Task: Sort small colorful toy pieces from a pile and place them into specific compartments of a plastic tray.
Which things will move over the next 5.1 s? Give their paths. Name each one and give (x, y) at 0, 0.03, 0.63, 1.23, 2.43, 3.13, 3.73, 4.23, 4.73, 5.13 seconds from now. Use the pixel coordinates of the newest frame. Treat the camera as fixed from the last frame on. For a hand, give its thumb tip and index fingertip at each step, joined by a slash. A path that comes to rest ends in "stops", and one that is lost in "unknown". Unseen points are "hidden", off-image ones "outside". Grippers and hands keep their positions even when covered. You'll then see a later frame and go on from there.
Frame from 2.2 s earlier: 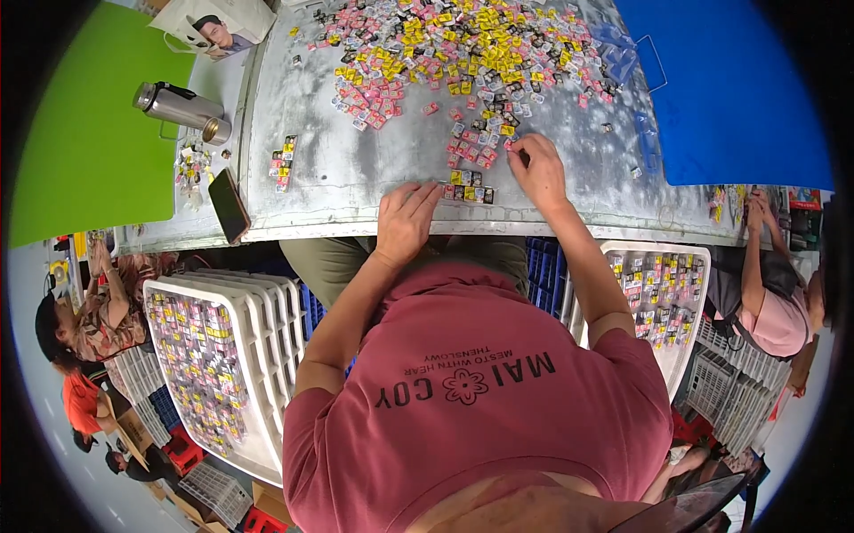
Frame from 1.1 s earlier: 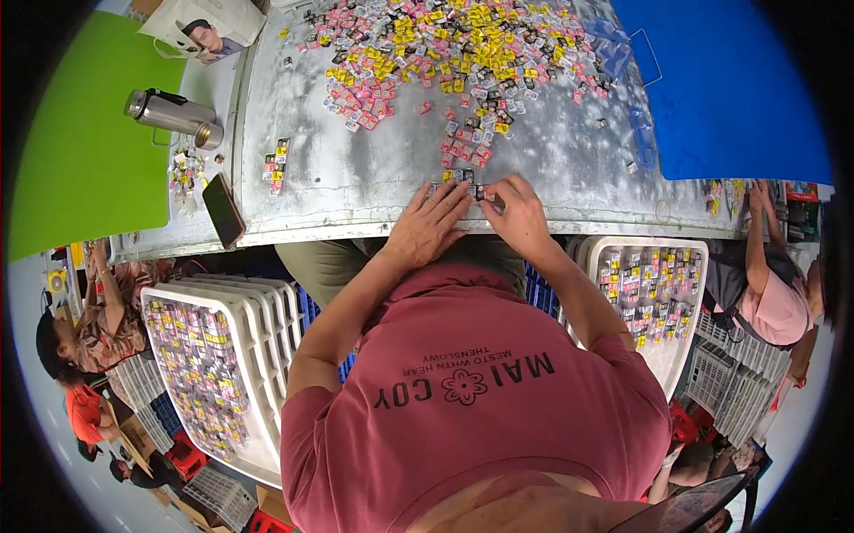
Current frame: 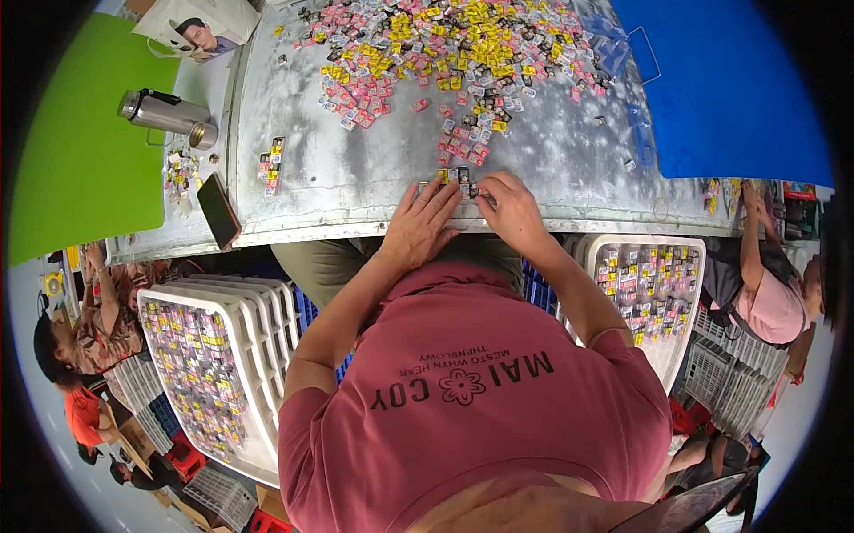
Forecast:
first clear tray of colorful toy pieces: (459, 183) (459, 182) (463, 183) (466, 191) (274, 158) (262, 160) stops
second clear plastic compartment tray: hidden hidden hidden (629, 131) (513, 168) hidden hidden hidden hidden (450, 185)
left hand: (453, 231)/(459, 192) (453, 231)/(459, 193) (450, 229)/(455, 190) (450, 217)/(455, 180) (287, 165)/(263, 154) (305, 156)/(291, 134) (441, 134)/(450, 117) (441, 126)/(445, 111) (455, 133)/(461, 114) (450, 130)/(452, 111)
right hand: (481, 197)/(483, 188) (481, 198)/(483, 188) (485, 212)/(483, 193) (623, 138)/(627, 143) (500, 197)/(502, 193) (483, 169)/(478, 157) (480, 140)/(478, 125) (474, 131)/(467, 114) stops

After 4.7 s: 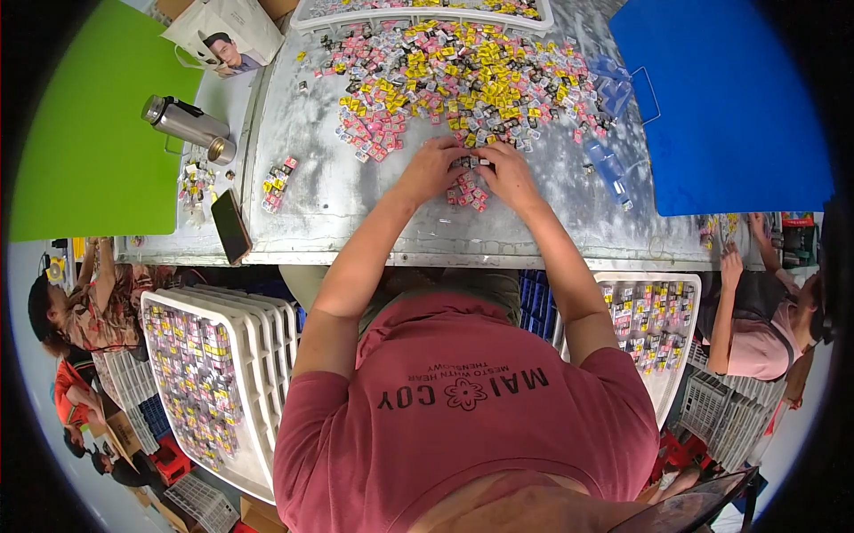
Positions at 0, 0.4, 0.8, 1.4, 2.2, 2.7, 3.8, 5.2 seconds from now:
small bunch of black and pink toy pieces: (467, 161) (454, 161) (437, 171) (431, 180) (452, 231) stops
left hand: (461, 171)/(468, 153) (457, 168)/(460, 150) (439, 176)/(441, 160) (435, 187)/(437, 170) (446, 238)/(447, 225) (414, 193)/(408, 171) (391, 191)/(391, 173) (396, 173)/(393, 155)
right hand: (479, 169)/(476, 153) (480, 168)/(479, 151) (492, 172)/(490, 157) (479, 179)/(464, 171) (462, 241)/(463, 225) (459, 220)/(453, 196) (434, 155)/(434, 149) (395, 163)/(382, 134)

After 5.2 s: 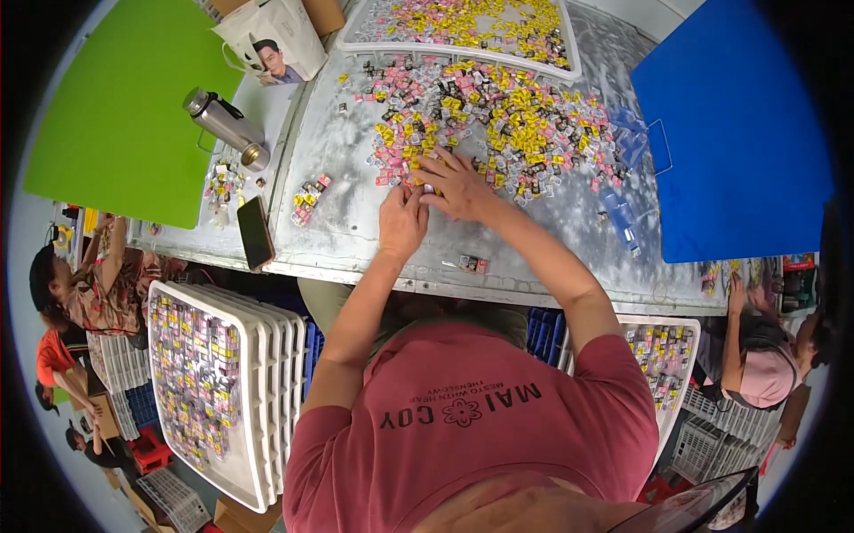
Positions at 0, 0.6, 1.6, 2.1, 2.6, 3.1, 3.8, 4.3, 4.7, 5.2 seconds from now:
row of yellow, gray, pink and black toy pieces: hidden hidden (415, 202) (402, 216) (403, 214) (407, 213) (415, 219) (420, 224) (419, 224) (424, 219)
left hand: (424, 205)/(423, 188) (419, 201)/(419, 187) (416, 214)/(412, 192) (410, 224)/(399, 201) (406, 221)/(401, 198) (413, 217)/(410, 200) unknown
right hand: (424, 195)/(415, 166) (444, 175)/(439, 156) (436, 202)/(431, 195) (422, 215)/(410, 201) (435, 208)/(426, 196) (452, 194)/(451, 185) (463, 190)/(459, 178) (451, 217)/(454, 208) (446, 216)/(457, 210) (462, 191)/(473, 190)

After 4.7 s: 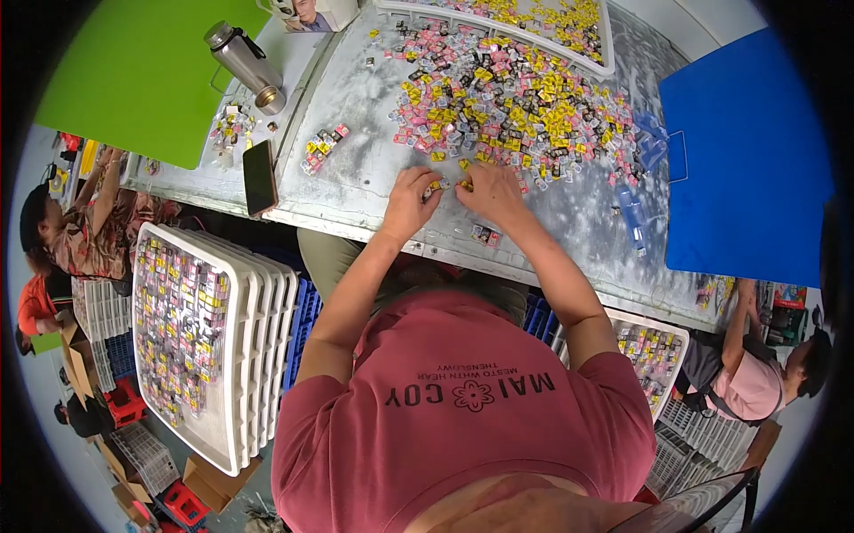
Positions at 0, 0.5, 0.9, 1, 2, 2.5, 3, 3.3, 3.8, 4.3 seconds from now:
row of yellow, gray, pink and black toy pieces: (432, 188) (439, 183) (443, 180) (442, 181) (437, 187) (421, 191) (404, 191) (411, 190) (437, 183) (438, 184)
left hand: (438, 192)/(438, 177) (443, 190)/(440, 172) (450, 185)/(446, 171) (449, 185)/(446, 171) (441, 192)/(440, 175) (427, 196)/(426, 178) (411, 203)/(403, 182) (413, 203)/(407, 182) (427, 195)/(426, 174) (420, 201)/(421, 178)
right hand: (461, 183)/(473, 179) (481, 161)/(491, 162) (499, 139)/(501, 130) (496, 140)/(498, 130) (473, 129)/(475, 122) (468, 138)/(470, 130) (413, 184)/(410, 179) (427, 189)/(421, 180) (472, 164)/(464, 153) (469, 182)/(466, 172)

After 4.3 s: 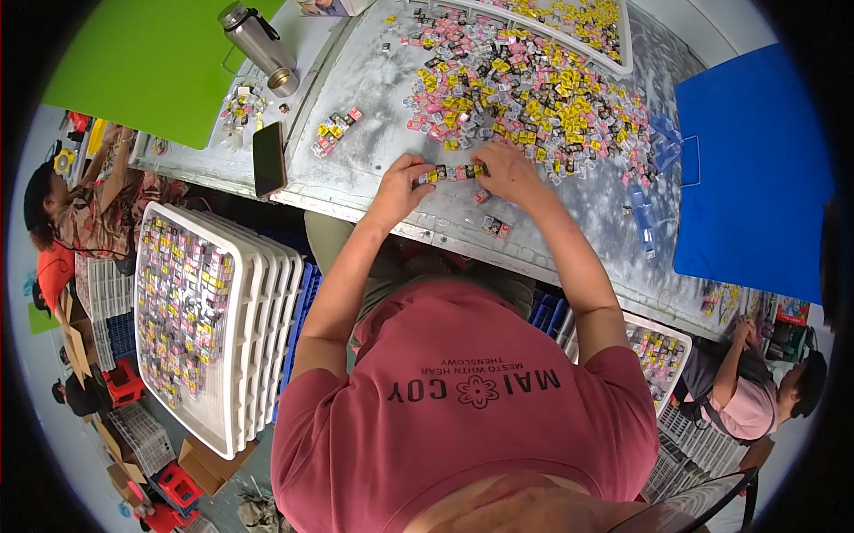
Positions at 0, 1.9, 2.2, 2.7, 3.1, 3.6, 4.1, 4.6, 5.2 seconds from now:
row of yellow, gray, pink and black toy pieces: (450, 173) (486, 242) stops
left hand: (431, 189)/(433, 166) (465, 241)/(476, 229) (465, 241)/(473, 229) (465, 245)/(474, 229) (474, 247)/(479, 227) (467, 244)/(475, 223) (457, 235)/(460, 221) (455, 234)/(460, 225) (459, 247)/(480, 236)
right hand: (482, 173)/(479, 163) (501, 256)/(506, 242) (502, 257)/(505, 243) (509, 248)/(512, 244) (510, 246)/(511, 242) (506, 244)/(511, 241) (510, 256)/(513, 252) (509, 260)/(510, 254) (498, 258)/(499, 248)

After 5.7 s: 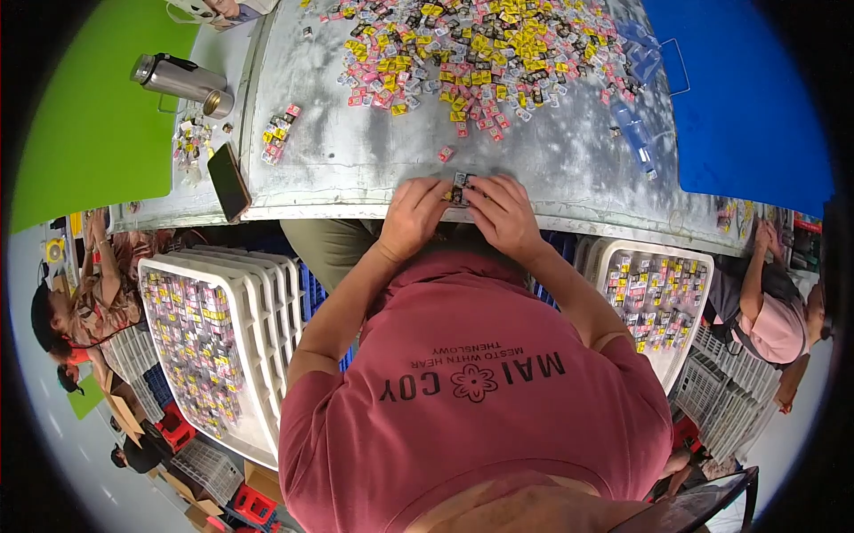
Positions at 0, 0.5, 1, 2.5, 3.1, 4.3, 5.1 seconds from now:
second clear plastic compartment tray: (460, 191) (452, 191) (450, 191) (480, 196) (481, 197) (282, 125) (293, 117)
row of yellow, gray, pink and black toy pieces: (455, 196) (450, 193) (449, 194) (488, 203) (483, 201) hidden hidden
right hand: (473, 210)/(469, 194) (463, 209)/(459, 194) (461, 206)/(457, 192) (501, 211)/(500, 196) (493, 221)/(495, 189) (500, 212)/(503, 191) (506, 211)/(508, 197)

